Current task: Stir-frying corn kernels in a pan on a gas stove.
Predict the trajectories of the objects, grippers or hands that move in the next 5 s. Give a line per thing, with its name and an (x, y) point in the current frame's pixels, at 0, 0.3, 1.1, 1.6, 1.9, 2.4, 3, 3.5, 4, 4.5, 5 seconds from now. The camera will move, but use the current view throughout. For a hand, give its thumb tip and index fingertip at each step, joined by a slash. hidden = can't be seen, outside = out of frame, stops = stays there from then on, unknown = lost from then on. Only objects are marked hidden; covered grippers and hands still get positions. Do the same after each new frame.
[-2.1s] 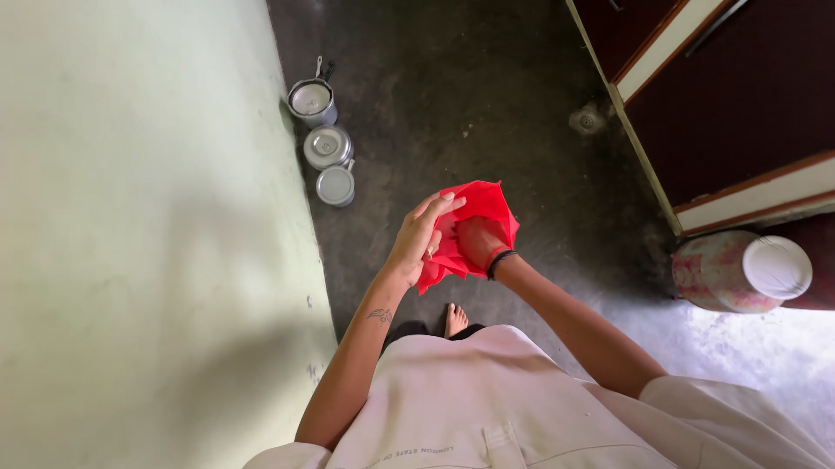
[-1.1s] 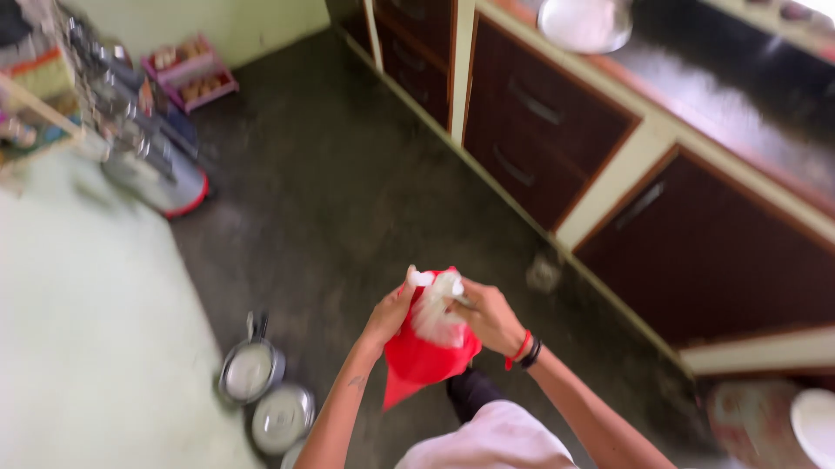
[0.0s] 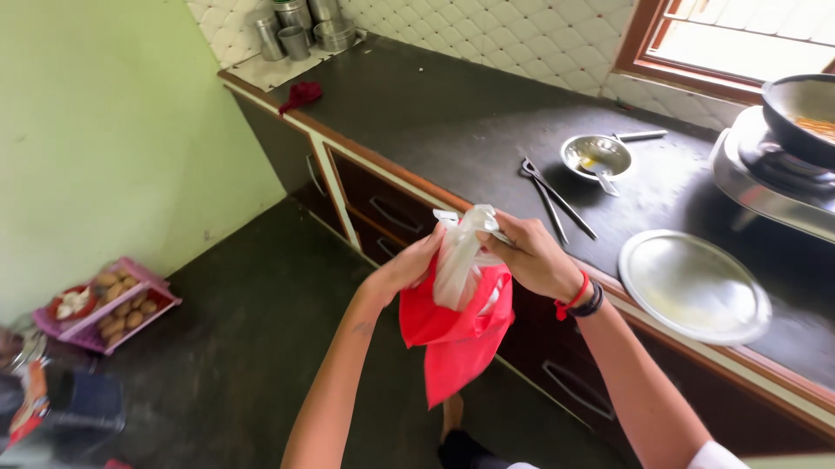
red cloth carry bag: (457, 326) (431, 187) (440, 43) (471, 126) (470, 105) stops
knotted white plastic bag: (462, 258) (455, 113) (464, 40) (463, 139) (465, 126) (468, 99) (475, 50) (475, 50) hidden hidden hidden
steel serving spoon: (600, 176) (600, 176) (600, 176) (600, 176) (600, 176) (600, 176) (600, 176) (586, 161) (767, 89) outside (825, 107)
left hand: (440, 226)/(458, 251) (431, 99)/(448, 122) (453, 6)/(464, 14) (461, 113)/(472, 104) (482, 130)/(491, 118) (601, 119)/(612, 110) (574, 91)/(580, 84) (562, 96)/(568, 93) (559, 84)/(566, 76) (585, 78)/(592, 72) (581, 81)/(587, 76)
right hand: (482, 234)/(480, 229) (463, 78)/(456, 70) (463, 11)/(468, 7) (625, 135)/(621, 137) outside/(817, 226) outside (626, 163)/(627, 179) (581, 165)/(583, 183) (750, 93)/(758, 102) outside outside

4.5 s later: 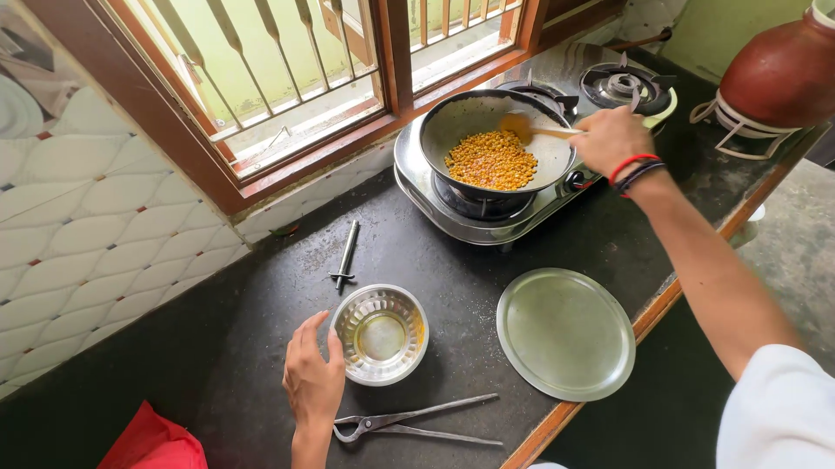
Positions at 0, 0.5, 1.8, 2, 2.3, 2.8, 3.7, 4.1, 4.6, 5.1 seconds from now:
steel serving spoon: (545, 132) (539, 169) (550, 133) (543, 132) (493, 137) (539, 151) (550, 186) (555, 203) (573, 208) (407, 341)
left hand: (332, 333)/(322, 313) (321, 332)/(313, 314) (329, 333)/(322, 318) (323, 341)/(316, 326) (318, 345)/(312, 330) (323, 347)/(317, 331) (352, 343)/(347, 325) (353, 360)/(350, 342) (350, 368)/(347, 349) (346, 381)/(339, 362)
right hand: (569, 141)/(578, 132) (595, 171)/(599, 157) (580, 149)/(587, 138) (580, 143)/(585, 139) (541, 153)/(551, 141) (577, 163)/(581, 155) (576, 234)/(586, 233) (578, 246)/(585, 239) (577, 251)/(582, 247) (457, 350)/(453, 350)

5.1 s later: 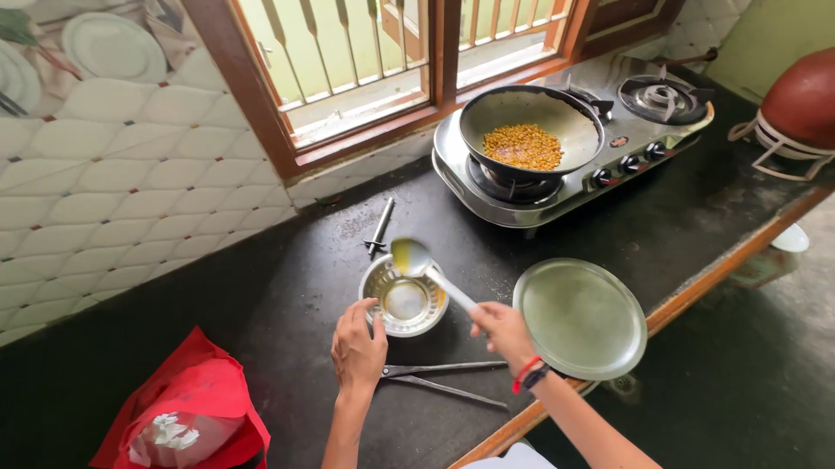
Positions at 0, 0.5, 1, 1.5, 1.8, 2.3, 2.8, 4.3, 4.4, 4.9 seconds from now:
steel serving spoon: (436, 276) (430, 306) (442, 312) (442, 312) (442, 312) (442, 312) (445, 281) (576, 123) (591, 118) (557, 141)
left hand: (377, 317)/(372, 301) (391, 309)/(383, 294) (525, 333)/(530, 317) (534, 333)/(537, 318) (516, 327)/(519, 313) (412, 307)/(400, 294) (375, 318)/(357, 316) (384, 312)/(356, 317) stops
right hand: (476, 310)/(472, 311) (460, 331)/(457, 342) (644, 366)/(658, 375) (623, 355)/(624, 358) (622, 361)/(622, 365) (481, 326)/(478, 337) (481, 319)/(476, 319) (600, 149)/(604, 143) (616, 144)/(618, 139) (604, 162)/(610, 153)

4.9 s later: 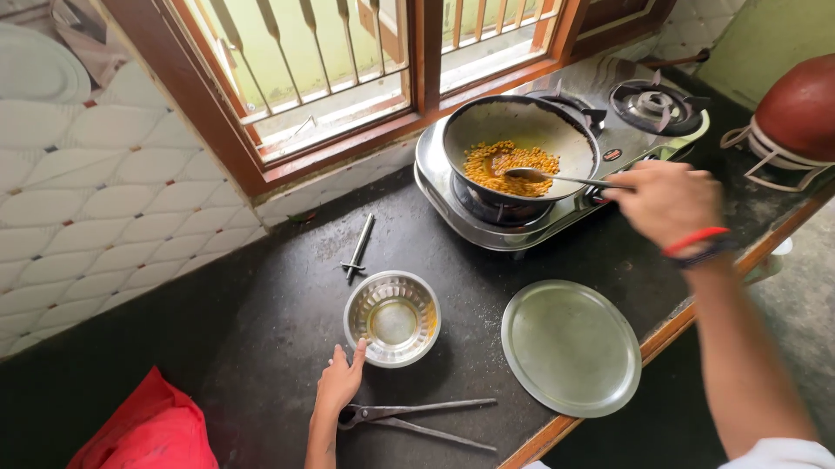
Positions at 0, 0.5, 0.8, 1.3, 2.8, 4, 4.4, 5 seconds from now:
steel serving spoon: (558, 179) (563, 156) (531, 152) (549, 159) (555, 185) (503, 150) (535, 181) (522, 163)
left hand: (364, 343)/(336, 347) (359, 345)/(339, 350) (359, 344)/(341, 351) (360, 348)/(333, 347) (359, 353)/(333, 348) (356, 358)/(331, 348) stops
right hand: (607, 194)/(613, 182) (610, 174)/(604, 174) (578, 165)/(571, 160) (603, 173)/(592, 170) (610, 200)/(598, 184) (548, 170)/(551, 162) (599, 191)/(608, 178) (562, 182)/(570, 172)

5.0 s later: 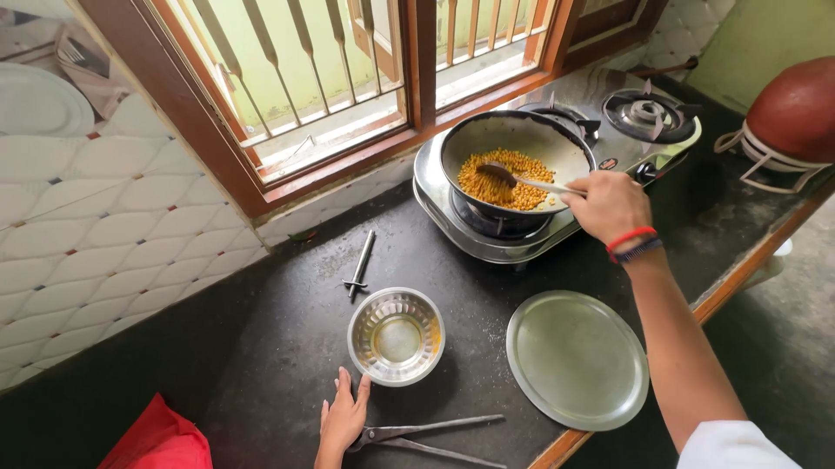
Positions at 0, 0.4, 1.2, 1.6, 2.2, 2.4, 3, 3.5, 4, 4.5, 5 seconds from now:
steel serving spoon: (524, 181) (522, 187) (545, 192) (559, 175) (521, 175) (555, 169) (520, 191) (566, 175) (544, 170) (575, 161) (576, 198)
right hand: (564, 196)/(571, 186) (562, 206)/(569, 199) (589, 207)/(592, 200) (589, 196)/(594, 187) (565, 195)/(570, 188) (579, 191)/(585, 183) (565, 210)/(565, 204) (597, 193)/(607, 190) (575, 186)/(581, 178) (607, 191)/(612, 190) (614, 253)/(618, 251)

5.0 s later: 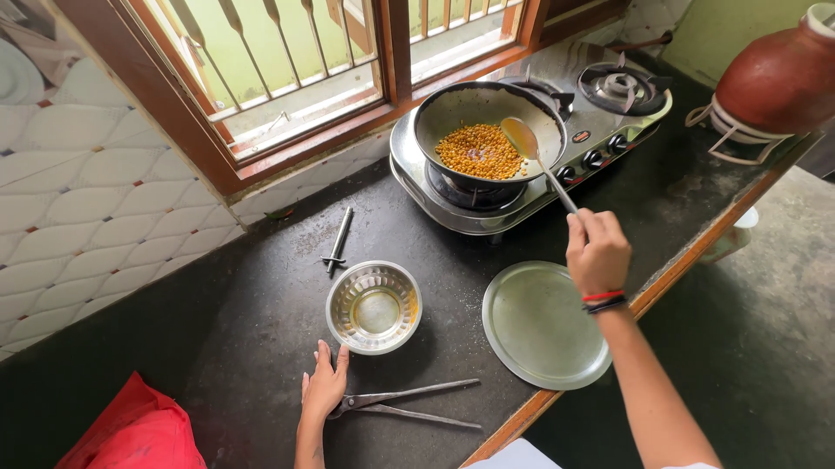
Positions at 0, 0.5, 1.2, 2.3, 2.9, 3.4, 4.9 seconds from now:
steel serving spoon: (540, 163) (488, 234) (404, 338) stops
round steel plate: (548, 326) (548, 326) (548, 326) (548, 326) (548, 326) (548, 326) (589, 321)
left hand: (346, 352)/(319, 344) (345, 348)/(317, 341) (352, 347)/(323, 337) (388, 386)/(347, 376) (386, 391)/(352, 380) (383, 391)/(354, 381) (496, 403)/(495, 400)
right hand: (576, 215)/(580, 213) (525, 300)/(516, 301) (451, 363)/(438, 380) (501, 415)/(497, 412) (503, 412)/(497, 407) (515, 395)/(507, 406) (665, 363)/(665, 360)

